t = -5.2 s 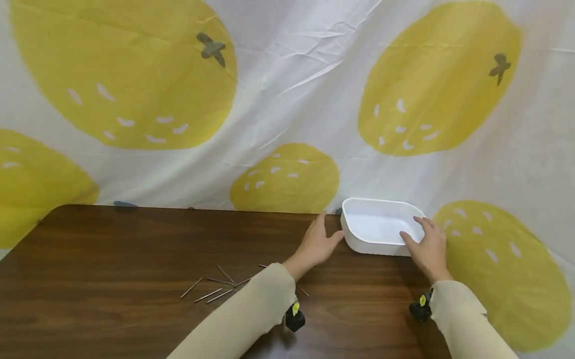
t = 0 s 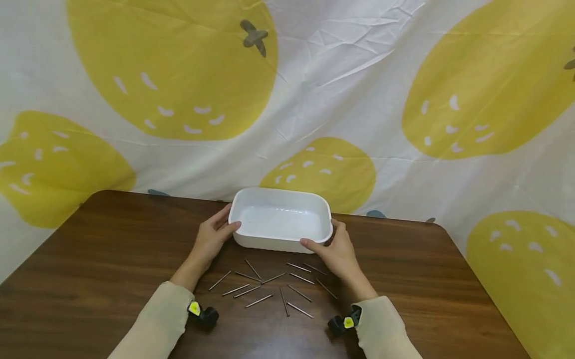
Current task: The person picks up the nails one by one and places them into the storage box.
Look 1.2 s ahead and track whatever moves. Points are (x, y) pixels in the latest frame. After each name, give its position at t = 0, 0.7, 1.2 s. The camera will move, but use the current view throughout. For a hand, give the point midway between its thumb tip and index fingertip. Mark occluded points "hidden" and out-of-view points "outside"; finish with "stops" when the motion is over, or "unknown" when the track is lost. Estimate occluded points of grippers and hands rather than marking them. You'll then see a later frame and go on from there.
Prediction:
right hand: (319, 227) (333, 236) (326, 262)

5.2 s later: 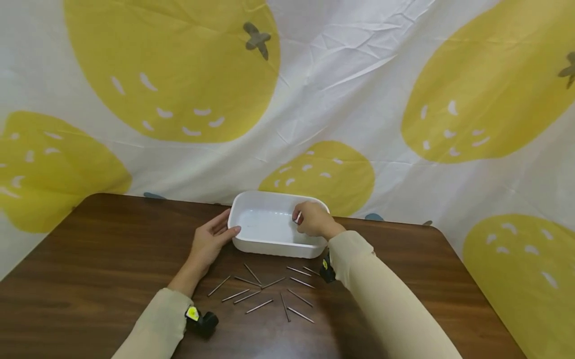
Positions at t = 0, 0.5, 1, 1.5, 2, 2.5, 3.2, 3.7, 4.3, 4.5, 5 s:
right hand: (302, 222) (302, 224) (302, 224) (305, 226) (312, 240) (312, 254) (312, 265) (316, 266) (318, 266) (321, 271) (322, 270)

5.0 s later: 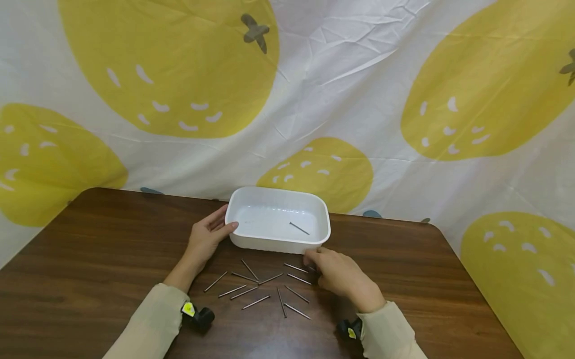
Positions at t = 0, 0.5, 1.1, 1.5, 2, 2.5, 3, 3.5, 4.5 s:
steel nail: (314, 267) (314, 265) (316, 251) (312, 234) (305, 226) (302, 224) stops
right hand: (320, 267) (318, 263) (317, 247) (311, 229) (304, 221) (302, 218) (299, 218) (299, 219) (304, 229)

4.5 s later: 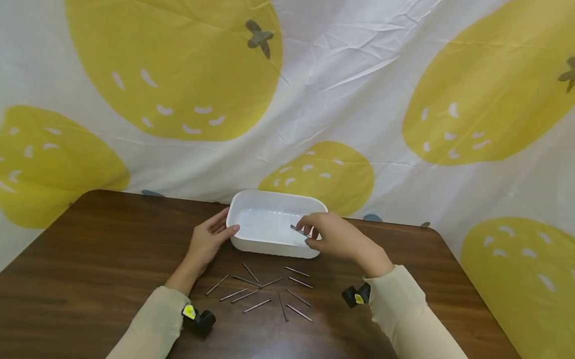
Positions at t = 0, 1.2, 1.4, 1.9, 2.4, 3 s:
steel nail: (300, 282) (300, 282) (300, 282) (300, 282) (296, 279) (303, 265)
right hand: (305, 232) (302, 263) (301, 268) (302, 274) (300, 276) (304, 261)

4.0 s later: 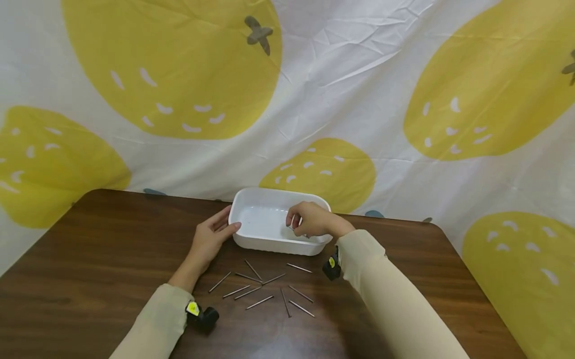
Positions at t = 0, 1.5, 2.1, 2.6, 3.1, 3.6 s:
steel nail: (296, 228) hidden hidden (307, 222) stops
right hand: (296, 226) (301, 223) (307, 237) (302, 258) (297, 263) (297, 264)

